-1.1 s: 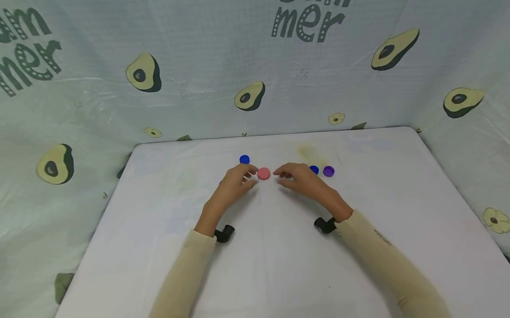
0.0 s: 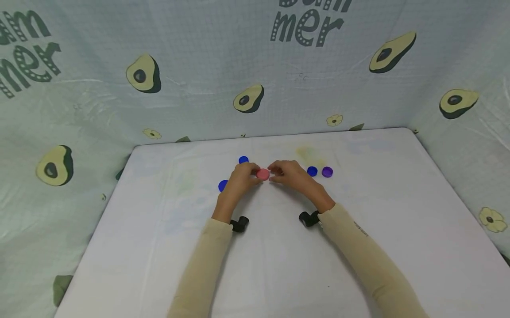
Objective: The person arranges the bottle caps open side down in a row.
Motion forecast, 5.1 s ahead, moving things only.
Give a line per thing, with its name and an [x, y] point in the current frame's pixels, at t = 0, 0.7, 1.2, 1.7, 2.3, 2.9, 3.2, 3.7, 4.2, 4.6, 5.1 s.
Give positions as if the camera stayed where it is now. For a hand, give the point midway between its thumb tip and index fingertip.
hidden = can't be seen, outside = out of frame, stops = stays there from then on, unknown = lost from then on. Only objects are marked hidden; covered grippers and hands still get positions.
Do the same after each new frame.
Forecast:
pink bottle cap: [263, 174] [265, 175] [267, 176] [267, 177] [266, 177] [267, 173] [266, 171] [271, 174] [276, 174] [276, 171] [276, 166]
left hand: [258, 176] [259, 175] [260, 177] [261, 177] [261, 177] [260, 173] [260, 172] [265, 174] [270, 176] [270, 172] [269, 162]
right hand: [266, 175] [266, 175] [267, 177] [268, 177] [267, 177] [267, 173] [267, 171] [271, 174] [276, 175] [276, 172] [274, 166]

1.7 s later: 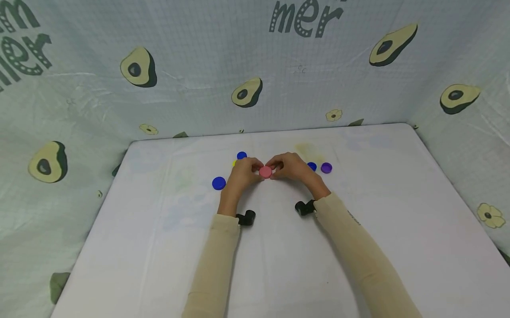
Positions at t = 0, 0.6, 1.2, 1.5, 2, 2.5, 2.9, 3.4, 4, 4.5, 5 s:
pink bottle cap: [265, 172] [265, 172] [265, 169] [264, 166] [269, 169] [275, 169] [275, 166] [275, 161] stops
left hand: [260, 173] [260, 172] [259, 169] [258, 167] [263, 170] [269, 171] [268, 168] [267, 157] [266, 155] [272, 161] [272, 160]
right hand: [266, 172] [265, 172] [265, 168] [265, 166] [270, 169] [275, 170] [275, 167] [272, 161] [273, 161] [278, 161] [279, 161]

